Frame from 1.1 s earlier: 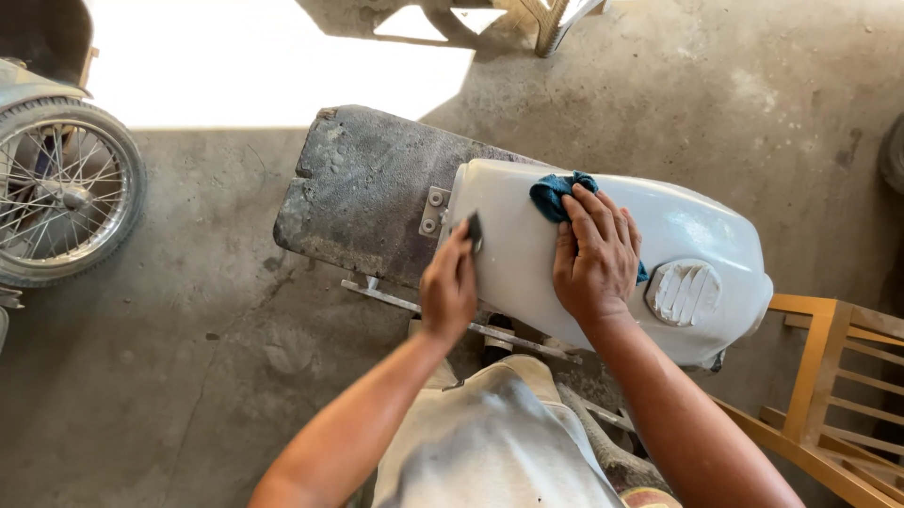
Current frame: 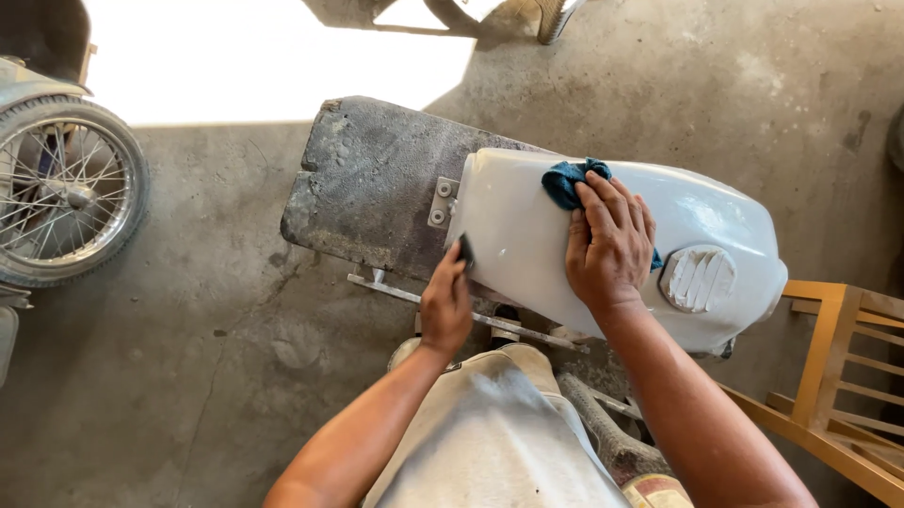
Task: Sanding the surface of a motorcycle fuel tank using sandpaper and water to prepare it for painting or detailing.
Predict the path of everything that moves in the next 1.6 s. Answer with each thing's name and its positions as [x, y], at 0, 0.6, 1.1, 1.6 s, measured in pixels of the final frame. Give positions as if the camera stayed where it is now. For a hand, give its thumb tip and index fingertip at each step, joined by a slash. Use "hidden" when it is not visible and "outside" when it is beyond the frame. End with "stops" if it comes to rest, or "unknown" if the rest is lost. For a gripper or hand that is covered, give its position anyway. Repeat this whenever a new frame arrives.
small dark piece of sandpaper: [465, 251] [485, 193] [520, 185] [528, 221]
left hand: [459, 273]/[461, 264] [479, 212]/[478, 199] [510, 205]/[511, 181] [518, 220]/[523, 204]

